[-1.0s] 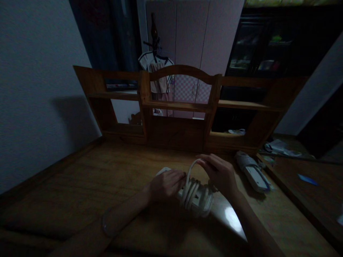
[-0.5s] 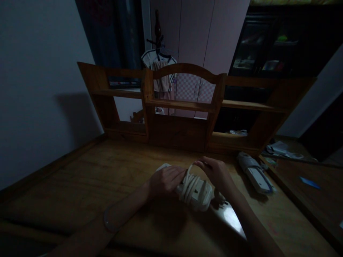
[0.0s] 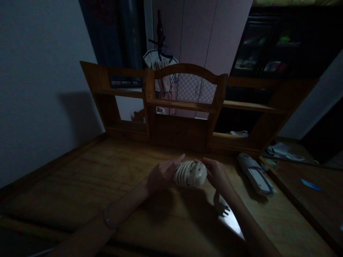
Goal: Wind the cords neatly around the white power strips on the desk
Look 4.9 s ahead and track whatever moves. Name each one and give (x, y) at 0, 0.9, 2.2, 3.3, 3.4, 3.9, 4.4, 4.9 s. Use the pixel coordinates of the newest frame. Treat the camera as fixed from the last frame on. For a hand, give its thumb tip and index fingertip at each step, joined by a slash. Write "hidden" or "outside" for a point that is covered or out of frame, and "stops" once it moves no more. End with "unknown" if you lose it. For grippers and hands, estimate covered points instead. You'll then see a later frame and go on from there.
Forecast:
white power strip with white cord: (185, 175) (170, 164) (170, 168) (178, 165) (177, 165) (181, 175) (179, 181) (181, 183)
left hand: (186, 186)/(184, 157) (171, 150)/(177, 158) (172, 152)/(180, 167) (183, 173)/(180, 160) (182, 173)/(180, 161) (187, 181)/(185, 171) (191, 191)/(186, 181) unknown
right hand: (198, 162)/(199, 170) (193, 170)/(191, 173) (199, 165)/(194, 164) (189, 171)/(189, 171) (189, 172)/(189, 172) (191, 173)/(194, 175) (187, 181)/(192, 183) (187, 174)/(190, 179)

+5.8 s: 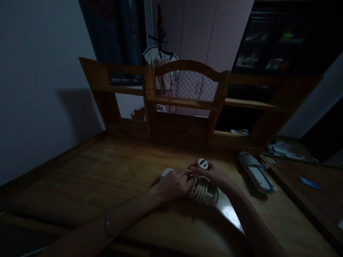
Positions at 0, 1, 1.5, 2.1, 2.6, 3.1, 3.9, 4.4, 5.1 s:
white power strip with white cord: (191, 187) (192, 187) (193, 188) (178, 165) (179, 176) (179, 175) (179, 176) stops
left hand: (189, 182)/(190, 182) (189, 181)/(194, 176) (193, 190)/(196, 178) (180, 157)/(186, 163) (181, 160)/(189, 173) (182, 160)/(188, 176) (180, 161)/(189, 178) (183, 159)/(188, 165) (183, 159)/(185, 164)
right hand: (193, 170)/(191, 167) (194, 169)/(200, 176) unknown

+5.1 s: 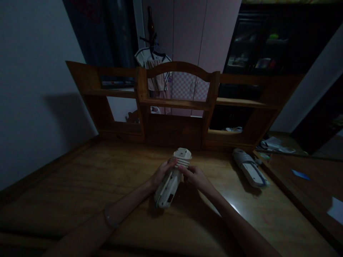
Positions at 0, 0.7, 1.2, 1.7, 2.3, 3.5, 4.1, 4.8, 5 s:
white power strip with white cord: (173, 178) (172, 183) (173, 185) (173, 188) (175, 185) stops
left hand: (177, 159)/(180, 165) (173, 155)/(181, 165) (176, 158)/(182, 166) (177, 160)/(181, 168) (179, 161)/(184, 167) (179, 163)/(184, 167) (180, 167)/(184, 166) stops
right hand: (180, 166)/(182, 177) (178, 169)/(183, 180) (179, 171)/(185, 182) (180, 173)/(184, 183) (180, 169)/(186, 181) (180, 170)/(186, 181) (182, 171)/(186, 182) (183, 172)/(189, 182) (183, 172)/(189, 182)

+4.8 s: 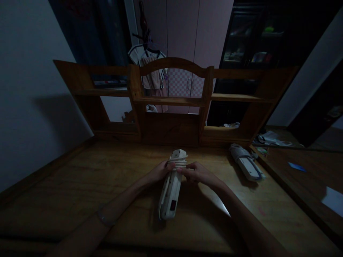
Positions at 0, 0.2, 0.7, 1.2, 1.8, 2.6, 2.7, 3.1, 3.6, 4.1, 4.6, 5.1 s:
white power strip with white cord: (173, 183) (173, 183) (174, 180) (171, 173) stops
left hand: (175, 163)/(181, 163) (175, 163)/(180, 162) (174, 159)/(180, 160) (170, 165)/(180, 168) (176, 164)/(179, 171) (176, 162)/(177, 169) (176, 162)/(177, 169) (176, 162)/(177, 169) stops
right hand: (179, 169)/(186, 179) (179, 169)/(186, 179) (180, 165)/(184, 173) (179, 164)/(181, 168) (179, 166)/(181, 166) (180, 164)/(182, 169) (180, 164)/(182, 169) (179, 164)/(182, 171) stops

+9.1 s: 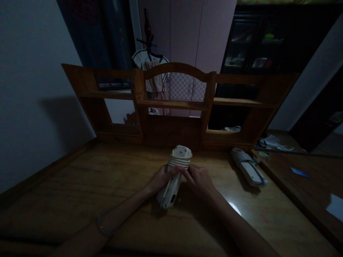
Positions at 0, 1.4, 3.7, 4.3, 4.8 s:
white power strip with white cord: (174, 177) (174, 178) (168, 169) stops
left hand: (178, 167)/(180, 171) (179, 167)/(181, 171) (169, 155)/(174, 166) stops
right hand: (182, 170)/(186, 175) (181, 170)/(186, 174) (183, 164)/(183, 164) (180, 167)/(185, 167) (180, 167)/(181, 169)

